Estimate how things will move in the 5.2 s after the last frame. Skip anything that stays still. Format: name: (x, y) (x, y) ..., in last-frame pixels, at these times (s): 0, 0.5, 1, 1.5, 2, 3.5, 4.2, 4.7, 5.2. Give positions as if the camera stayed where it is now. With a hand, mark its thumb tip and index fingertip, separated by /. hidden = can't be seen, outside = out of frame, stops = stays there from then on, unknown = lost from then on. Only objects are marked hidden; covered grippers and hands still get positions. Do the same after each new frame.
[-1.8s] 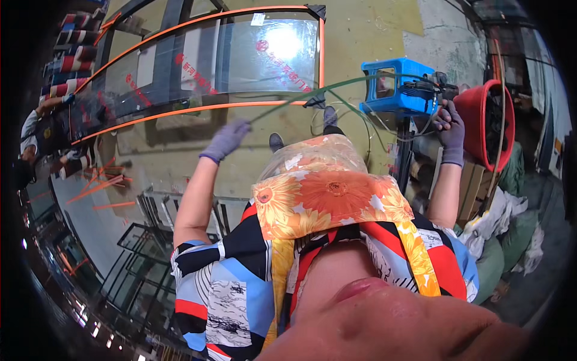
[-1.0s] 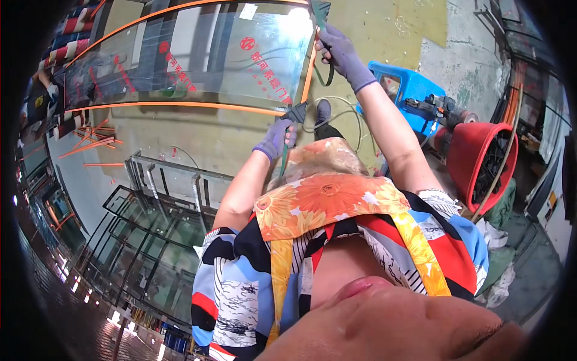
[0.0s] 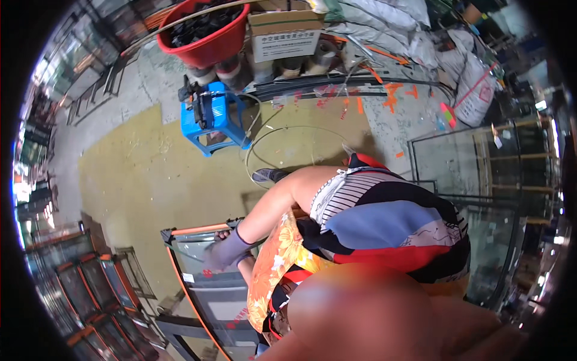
black pneumatic strapping tool: (196, 101) (196, 101) (196, 101) (470, 159) (362, 110) (322, 96) (329, 95) (410, 178) (396, 149)
green plastic packing strap: (194, 240) (204, 173) (240, 123) (289, 78) (302, 64) (310, 63) (320, 57) (383, 191) (336, 135)
left hand: (205, 228)/(207, 223) (221, 187)/(224, 178) (246, 153)/(250, 151) (282, 118)/(285, 118) (293, 91)/(296, 93) (301, 118)/(296, 118) (311, 129)/(307, 129) (379, 191)/(378, 191) (341, 136)/(341, 135)
right hand: (207, 235)/(210, 239) (257, 209)/(260, 210) (380, 99)/(376, 98) (465, 152)/(465, 148) (357, 144)/(356, 143) (341, 109)/(322, 119) (346, 107)/(331, 114) (410, 194)/(399, 197) (397, 165)/(390, 169)

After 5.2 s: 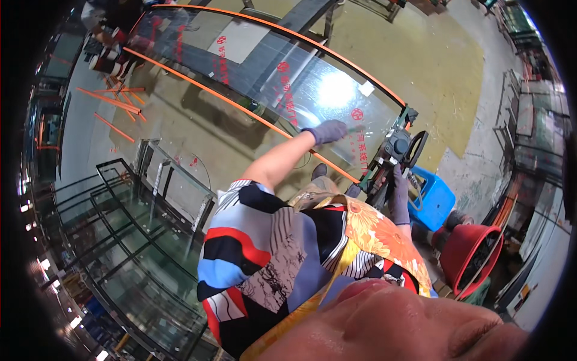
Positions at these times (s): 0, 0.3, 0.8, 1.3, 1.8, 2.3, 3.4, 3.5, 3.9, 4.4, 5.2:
black pneumatic strapping tool: (398, 149) (386, 113) (385, 115) (373, 113) (352, 67) stops
green plastic packing strap: (337, 135) (301, 98) (299, 84) (283, 120) (292, 150) (166, 163) (205, 32) (126, 27) outside outside outside
left hand: (342, 136)/(342, 135) (299, 108)/(302, 108) (293, 94)/(296, 96) (282, 130)/(281, 118) (269, 123)/(275, 121) (109, 196)/(101, 192) (75, 170)/(75, 171) (99, 141)/(99, 140) (163, 61)/(166, 59) (175, 2)/outside (197, 17)/(202, 16)
right hand: (398, 165)/(391, 169) (382, 137)/(374, 137) (373, 146)/(369, 146) (376, 146)/(381, 141) (336, 133)/(338, 114) (242, 174)/(251, 173) (191, 33)/(196, 43) (180, 0)/(176, 8) outside outside outside/(194, 3)

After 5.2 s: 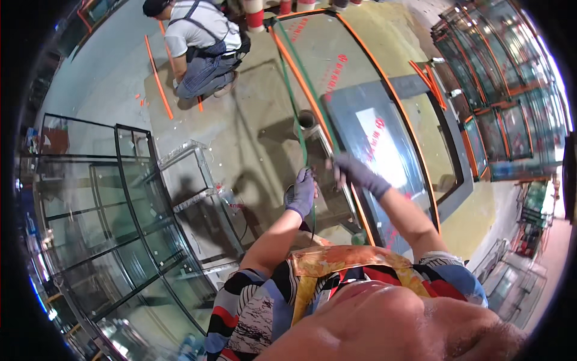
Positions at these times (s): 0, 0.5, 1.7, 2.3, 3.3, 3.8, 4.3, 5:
black pneumatic strapping tool: (436, 296) (436, 296) (436, 296) (436, 296) (436, 296) (436, 301) (419, 318) (411, 324)
green plastic packing strap: (293, 99) (325, 233) (374, 313) (422, 311) (395, 299) (393, 298) (391, 299) (396, 297)
left hand: (311, 172)/(314, 170) (314, 261)/(315, 260) (366, 315)/(366, 314) (397, 324)/(397, 324) (397, 311)/(400, 308) (398, 310)/(399, 309) (395, 310)/(396, 310) (405, 319)/(403, 316)
right hand: (337, 156)/(332, 167) (378, 289)/(374, 295) (412, 338)/(409, 340) (427, 333)/(422, 329) (404, 323)/(401, 324) (431, 302)/(426, 298) (424, 316)/(422, 310) (418, 314)/(408, 319)

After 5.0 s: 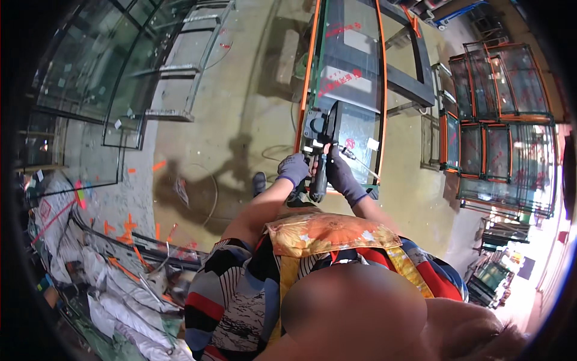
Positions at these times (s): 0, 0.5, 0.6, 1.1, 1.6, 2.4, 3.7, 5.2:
black pneumatic strapping tool: (322, 135) (319, 134) (320, 133) (322, 134) (323, 136) (313, 136) (346, 54) outside
green plastic packing strap: (316, 81) (314, 77) (316, 76) (315, 76) (271, 146) (206, 167) outside outside
left hand: (313, 165)/(312, 165) (302, 176)/(300, 173) (302, 176)/(301, 174) (302, 169)/(304, 171) (286, 163)/(285, 163) (203, 178)/(205, 176) outside outside
right hand: (337, 145)/(320, 155) (336, 149)/(319, 155) (335, 148)/(320, 156) (324, 150)/(322, 159) (327, 151)/(322, 158) (312, 166)/(314, 154) (335, 62)/(333, 64) outside

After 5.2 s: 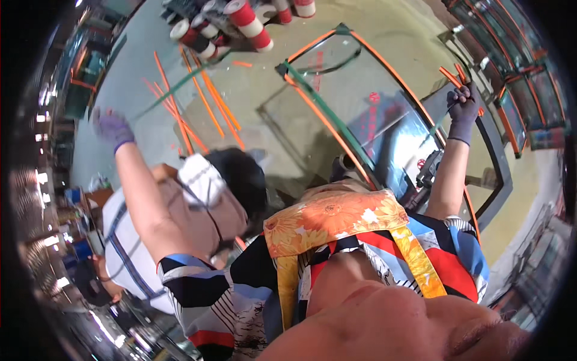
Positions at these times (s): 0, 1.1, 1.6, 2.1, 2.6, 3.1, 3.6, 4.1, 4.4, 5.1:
green plastic packing strap: (176, 86) (356, 42) (279, 11) (322, 46) (297, 0) (355, 60) (331, 65) (328, 50) (329, 58) (333, 63)
left hand: (111, 106)/(110, 102) (204, 13)/(206, 11) (288, 2)/outside (317, 19)/(331, 21) (302, 11)/(306, 10) (308, 80)/(306, 81) (288, 95)/(290, 98) (307, 61)/(307, 65) (309, 74)/(308, 79) (321, 77)/(323, 80)
right hand: (476, 87)/(468, 81) (400, 40)/(394, 39) (408, 170)/(405, 158) (337, 73)/(359, 75) (385, 93)/(381, 77) (338, 62)/(335, 65) (312, 65)/(309, 68) (309, 74)/(304, 77) (294, 82)/(290, 82) (294, 99)/(292, 106)

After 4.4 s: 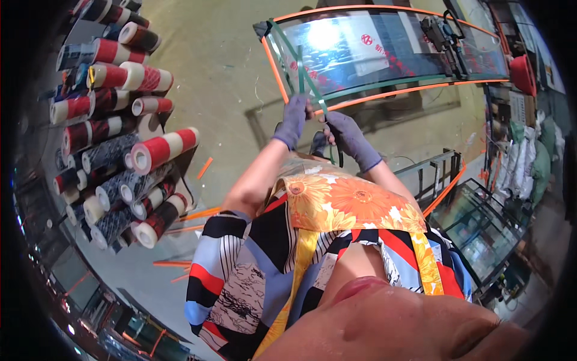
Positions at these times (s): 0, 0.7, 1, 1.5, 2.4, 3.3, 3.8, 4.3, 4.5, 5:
black pneumatic strapping tool: (443, 38) (443, 38) (443, 38) (443, 38) (439, 40) (301, 59) (299, 62) (296, 59) (300, 57) (298, 65)
green plastic packing strap: (296, 61) (280, 61) (282, 59) (266, 64) (275, 61) (288, 69) (278, 45) (274, 47) (280, 44) (277, 52)
left hand: (299, 94)/(302, 97) (298, 83)/(301, 82) (293, 86)/(294, 83) (270, 105)/(273, 110) (278, 99)/(280, 100) (314, 90)/(312, 93) (303, 96)/(301, 96) (305, 100)/(303, 101) (310, 97)/(309, 99) (291, 92)/(292, 99)
right hand: (327, 114)/(319, 119) (322, 123)/(326, 128) (304, 68)/(304, 77) (281, 65)/(277, 70) (437, 61)/(434, 64) (323, 88)/(326, 93) (328, 70)/(319, 84) (323, 66)/(316, 79) (325, 71)/(320, 81) (312, 73)/(318, 82)

